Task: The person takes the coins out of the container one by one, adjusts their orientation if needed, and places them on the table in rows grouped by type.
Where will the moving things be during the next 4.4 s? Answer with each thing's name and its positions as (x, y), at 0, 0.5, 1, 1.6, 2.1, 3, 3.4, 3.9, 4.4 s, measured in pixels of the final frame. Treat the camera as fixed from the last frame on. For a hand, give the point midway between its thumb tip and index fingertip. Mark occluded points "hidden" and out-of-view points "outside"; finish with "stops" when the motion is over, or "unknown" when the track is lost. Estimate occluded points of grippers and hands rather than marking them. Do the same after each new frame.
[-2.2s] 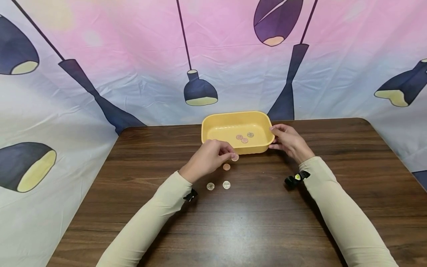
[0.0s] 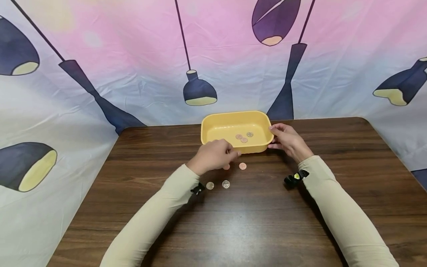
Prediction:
left hand: (229, 158) (199, 127) (198, 132) stops
right hand: (264, 128) (263, 128) (263, 129) (265, 130) (268, 123) (239, 139) (248, 133) (245, 136) (241, 138)

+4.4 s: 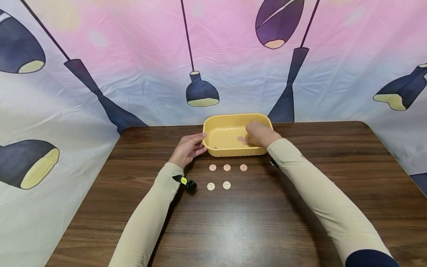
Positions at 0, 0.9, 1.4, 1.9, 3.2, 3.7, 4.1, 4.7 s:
silver coin: hidden (251, 132) (247, 152) (246, 174) (247, 184) stops
right hand: (242, 139) (246, 131) (244, 153) (244, 173) (245, 180) (245, 171) (247, 140) (241, 139)

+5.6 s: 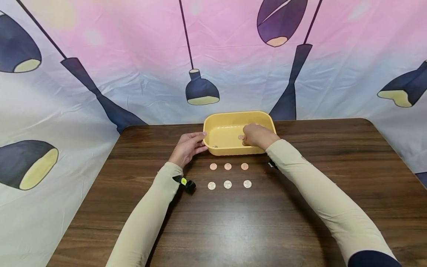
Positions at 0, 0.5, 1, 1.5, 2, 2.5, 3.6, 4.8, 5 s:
copper coin: hidden hidden (246, 139) (248, 129) (258, 150) (261, 165) stops
right hand: (242, 141) (242, 142) (242, 141) (244, 130) (254, 151) (258, 164) (261, 166) (252, 134) (246, 131)

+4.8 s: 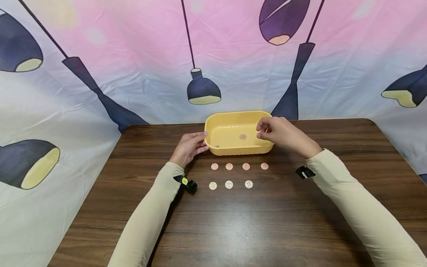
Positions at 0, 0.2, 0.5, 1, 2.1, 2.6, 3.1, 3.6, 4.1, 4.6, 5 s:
copper coin: (243, 136) (243, 136) (243, 136) (243, 136) (243, 137) (244, 137) (244, 134) (255, 131) (276, 149) (285, 164) (285, 166)
right hand: (253, 134) (247, 131) (242, 130) (236, 135) (238, 139) (238, 138) (238, 135) (250, 131) (274, 149) (282, 161) (282, 163)

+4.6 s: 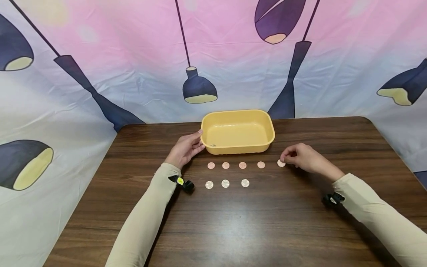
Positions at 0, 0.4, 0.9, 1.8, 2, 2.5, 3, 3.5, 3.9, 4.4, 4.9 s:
silver coin: hidden hidden hidden hidden hidden hidden hidden (225, 144) (234, 133) (242, 136) (258, 154)
right hand: (278, 160) (278, 162) (278, 161) (246, 140) (240, 144) (231, 144) (215, 148) (221, 145) (230, 139) (237, 139) (254, 152)

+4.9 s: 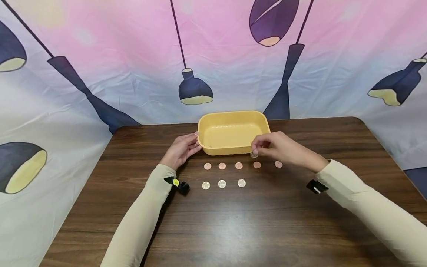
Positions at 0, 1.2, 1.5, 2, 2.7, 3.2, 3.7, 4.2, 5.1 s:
silver coin: (254, 154) (260, 183) stops
silver coin: hidden hidden hidden hidden hidden hidden hidden (213, 143) (229, 131)
right hand: (250, 152) (257, 181) (257, 179) (248, 148) (212, 143) (208, 145) (205, 145) (209, 144) (223, 131)

